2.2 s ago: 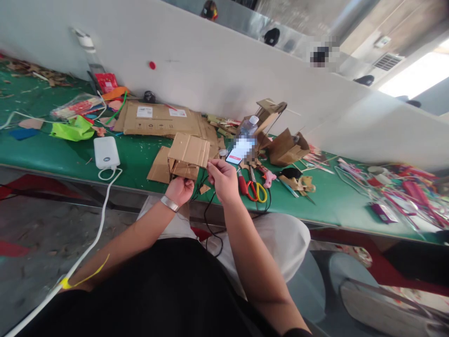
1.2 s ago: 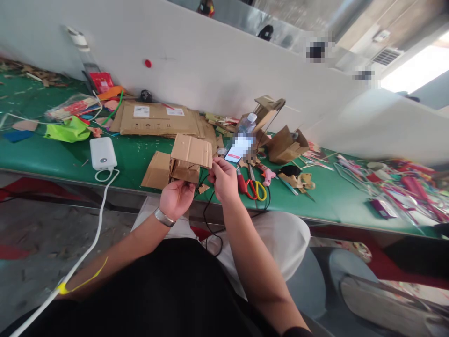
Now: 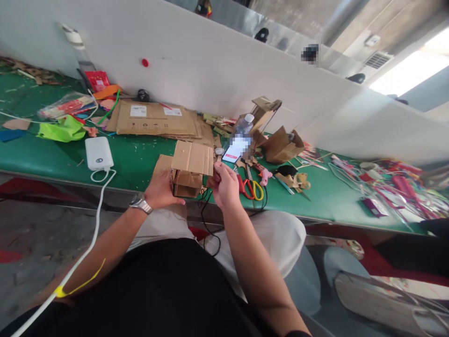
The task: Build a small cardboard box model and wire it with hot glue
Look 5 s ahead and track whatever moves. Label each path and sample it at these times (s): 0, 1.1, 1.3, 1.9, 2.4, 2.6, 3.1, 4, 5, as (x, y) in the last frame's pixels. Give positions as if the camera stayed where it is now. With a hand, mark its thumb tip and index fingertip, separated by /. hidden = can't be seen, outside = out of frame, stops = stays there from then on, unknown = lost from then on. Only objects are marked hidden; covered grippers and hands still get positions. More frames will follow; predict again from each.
thin wooden stick: (210, 168) (216, 172) (215, 182) (202, 204) (195, 219) (193, 214) (188, 203) (191, 203) (196, 189)
left hand: (186, 193)/(180, 174) (186, 201)/(183, 175) (183, 204)/(172, 178) (189, 210)/(192, 214) (192, 220)/(192, 220) (191, 216)/(191, 216) (188, 202)/(183, 203) (192, 203)/(187, 204) (192, 197)/(194, 191)
right hand: (213, 161)/(217, 172) (225, 162)/(225, 173) (222, 175)/(220, 184) (214, 200)/(210, 209) (200, 221)/(195, 203) (188, 217)/(182, 211) (191, 205)/(189, 205) (193, 206)/(190, 203) (201, 189)/(198, 186)

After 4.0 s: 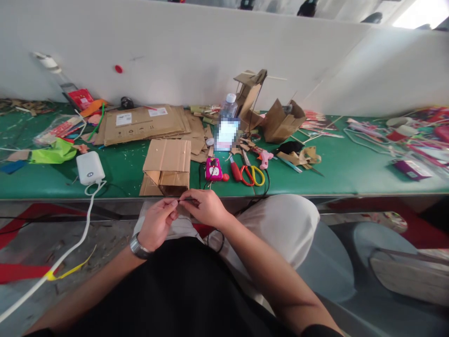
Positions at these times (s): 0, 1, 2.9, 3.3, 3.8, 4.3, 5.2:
thin wooden stick: (179, 200) (181, 186) hidden hidden hidden hidden hidden
left hand: (177, 201)/(177, 202) (176, 195)/(179, 188) (170, 181)/(180, 174) (170, 181)/(180, 173) (171, 180)/(181, 171) (170, 179)/(180, 172) (168, 180)/(178, 175)
right hand: (182, 203)/(179, 201) (186, 184)/(184, 182) (178, 179)/(181, 180) (177, 179)/(181, 181) (178, 179)/(183, 181) (177, 178)/(183, 180) (185, 180)/(181, 173)

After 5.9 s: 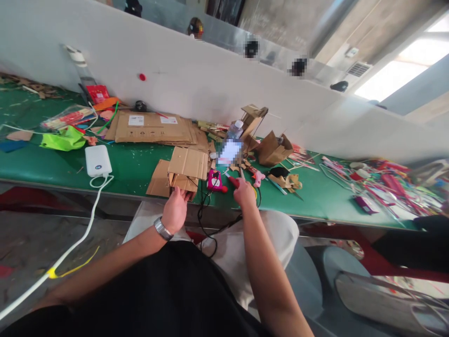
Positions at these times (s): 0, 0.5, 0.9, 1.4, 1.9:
red utility knife: (234, 182) (235, 188) (205, 188) stops
right hand: (236, 189)/(237, 180) (241, 191)/(235, 184) (210, 192)/(205, 182) (207, 190)/(203, 181) (207, 189)/(203, 181)

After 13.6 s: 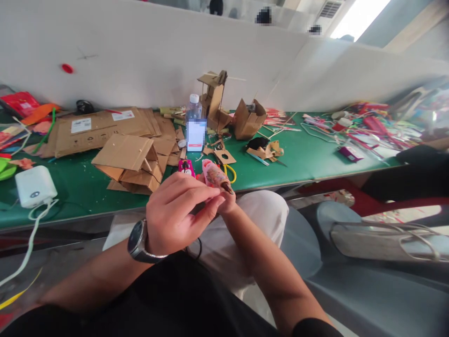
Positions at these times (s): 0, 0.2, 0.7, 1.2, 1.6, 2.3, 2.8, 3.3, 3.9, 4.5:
left hand: (219, 196)/(222, 195) (217, 193)/(222, 192) (213, 192)/(216, 192) (205, 189)/(207, 187) (205, 190)/(206, 179) (190, 182)/(201, 179) (196, 184)/(195, 185) (204, 187)/(192, 186) (202, 183)/(206, 172) (208, 193)/(201, 176)

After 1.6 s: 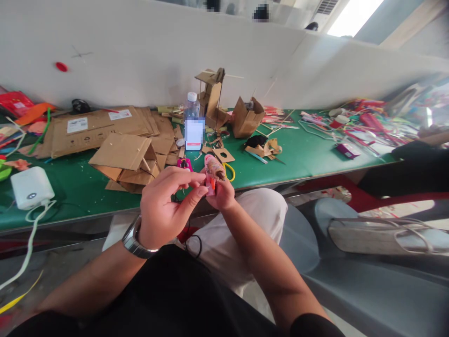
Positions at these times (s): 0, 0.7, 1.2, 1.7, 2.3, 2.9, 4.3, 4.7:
left hand: (204, 189)/(205, 178) (189, 181)/(199, 178) (195, 183)/(194, 184) (203, 186)/(191, 185) (201, 182)/(205, 171) (207, 191)/(200, 175) (189, 177)/(190, 189) (202, 182)/(196, 178)

